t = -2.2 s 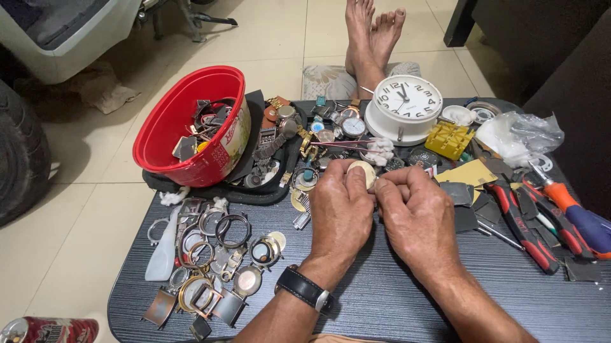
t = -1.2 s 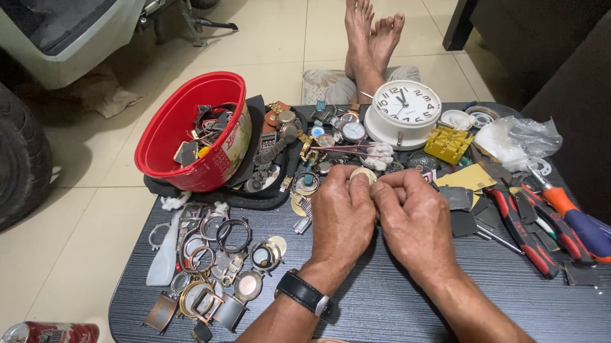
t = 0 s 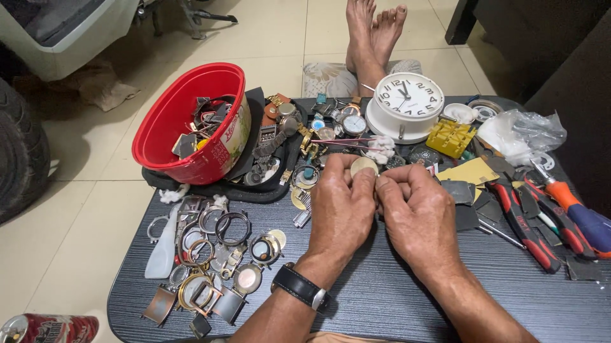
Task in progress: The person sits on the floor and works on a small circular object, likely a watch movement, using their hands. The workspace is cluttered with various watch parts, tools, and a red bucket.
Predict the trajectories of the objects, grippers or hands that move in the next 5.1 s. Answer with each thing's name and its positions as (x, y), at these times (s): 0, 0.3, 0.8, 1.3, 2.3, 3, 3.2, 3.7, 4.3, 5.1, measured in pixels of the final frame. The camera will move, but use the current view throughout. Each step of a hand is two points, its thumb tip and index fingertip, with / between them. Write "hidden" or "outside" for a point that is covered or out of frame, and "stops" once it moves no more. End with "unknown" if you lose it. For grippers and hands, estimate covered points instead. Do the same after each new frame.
left hand: (365, 173)/(363, 163) (361, 173)/(364, 162) (361, 174)/(368, 164) (364, 174)/(371, 165) stops

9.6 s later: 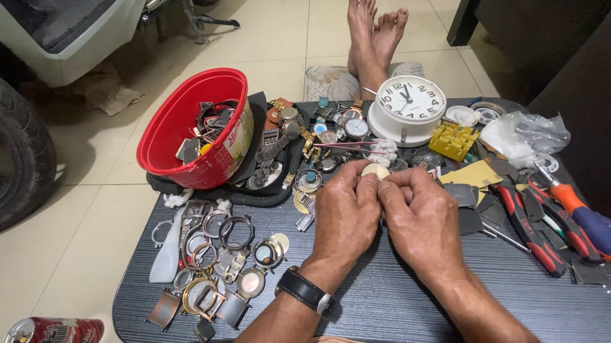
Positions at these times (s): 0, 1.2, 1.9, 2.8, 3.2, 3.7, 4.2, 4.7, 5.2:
right hand: (390, 188)/(384, 185) (388, 186)/(384, 184) (392, 182)/(388, 181) (388, 184)/(385, 183) (384, 186)/(382, 183) (384, 181)/(387, 173) (387, 188)/(389, 188) (386, 194)/(383, 195) (384, 193)/(382, 193)

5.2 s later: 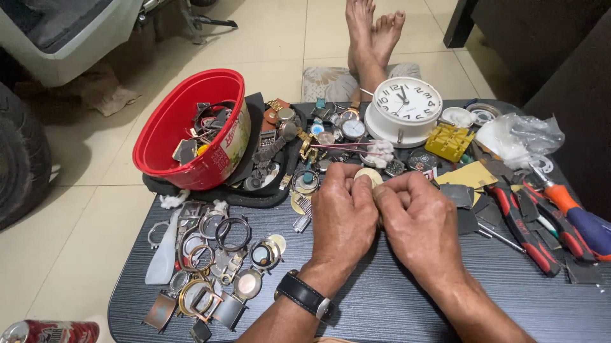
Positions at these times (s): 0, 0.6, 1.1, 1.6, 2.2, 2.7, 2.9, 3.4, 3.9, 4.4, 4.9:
right hand: (381, 195)/(379, 195) (382, 190)/(384, 195) (383, 187)/(382, 190) (382, 186)/(383, 191) (383, 186)/(383, 191) (384, 186)/(385, 192) (388, 185)/(387, 187) (386, 182)/(384, 186) (386, 184)/(385, 188) (389, 180)/(386, 184) (383, 183)/(380, 184)

